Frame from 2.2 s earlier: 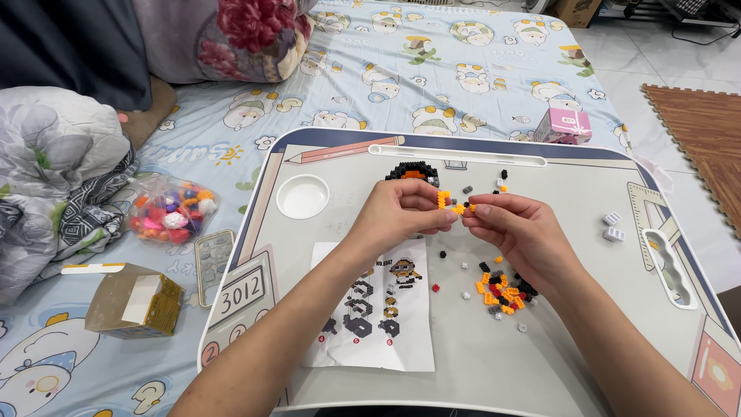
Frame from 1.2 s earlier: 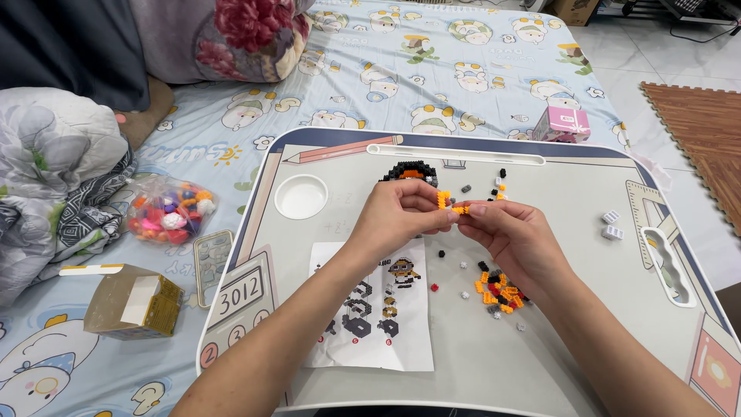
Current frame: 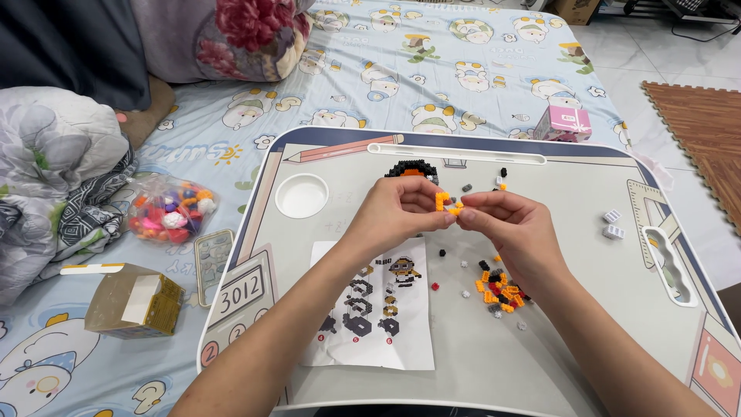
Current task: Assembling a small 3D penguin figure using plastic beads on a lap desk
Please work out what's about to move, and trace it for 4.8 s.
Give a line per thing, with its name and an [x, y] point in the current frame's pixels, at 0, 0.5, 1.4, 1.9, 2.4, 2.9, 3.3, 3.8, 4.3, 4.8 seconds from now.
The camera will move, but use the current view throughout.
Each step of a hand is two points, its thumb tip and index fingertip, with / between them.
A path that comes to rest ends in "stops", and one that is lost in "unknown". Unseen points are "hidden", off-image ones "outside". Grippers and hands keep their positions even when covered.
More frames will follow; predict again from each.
orange and gray bead assembly: [448, 205] [435, 215] [434, 219] [440, 222] [441, 223] [445, 227] stops
left hand: [451, 222]/[449, 202] [446, 233]/[448, 217] [451, 224]/[444, 229] [458, 229]/[448, 234] [457, 229]/[452, 233] [452, 222]/[456, 217] [453, 220]/[452, 213] stops
right hand: [463, 217]/[463, 200] [475, 219]/[473, 213] [548, 247]/[538, 253] [532, 296]/[519, 301] [513, 279]/[516, 285] [476, 239]/[471, 225] [467, 216]/[459, 207] [470, 209]/[462, 205] [468, 209]/[460, 204] [464, 210]/[461, 203]

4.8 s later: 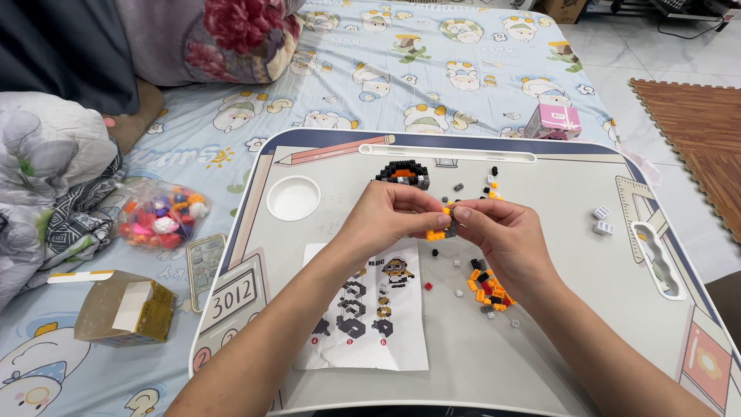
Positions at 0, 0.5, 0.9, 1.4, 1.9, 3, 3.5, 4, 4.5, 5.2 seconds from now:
orange and gray bead assembly: [442, 226] [443, 225] [429, 226] [426, 213] [440, 219] [433, 223] [434, 222] [434, 219] stops
small gray bead: hidden hidden hidden hidden hidden [472, 242] [471, 211] [462, 211] [456, 217] [456, 218]
left hand: [448, 224]/[446, 212] [450, 221]/[447, 211] [444, 217]/[441, 211] [439, 223]/[452, 215] [440, 207]/[455, 217] [438, 216]/[452, 220] [440, 232]/[452, 220] [444, 239]/[450, 211] stops
right hand: [456, 210]/[453, 204] [456, 209]/[452, 202] [465, 203]/[458, 195] [493, 253]/[483, 254] [486, 267]/[484, 266] [479, 253]/[458, 228] [480, 216]/[470, 201] [470, 210]/[465, 203] [465, 214]/[459, 209] [464, 215]/[461, 210]

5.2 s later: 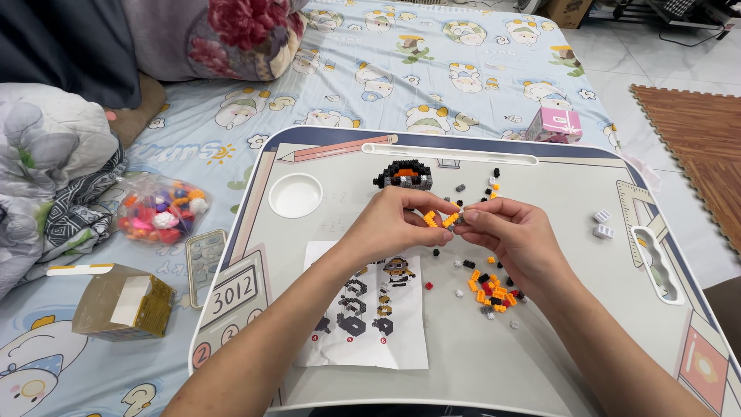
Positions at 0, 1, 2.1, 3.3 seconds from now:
orange and gray bead assembly: [442, 220] [430, 212] [429, 210] [425, 209]
left hand: [444, 240]/[455, 210] [454, 226]/[451, 219] [451, 224]/[447, 217] [449, 222]/[445, 216]
right hand: [467, 216]/[463, 211] [509, 278]/[506, 275] [550, 259]/[541, 249] [532, 267]/[524, 264]

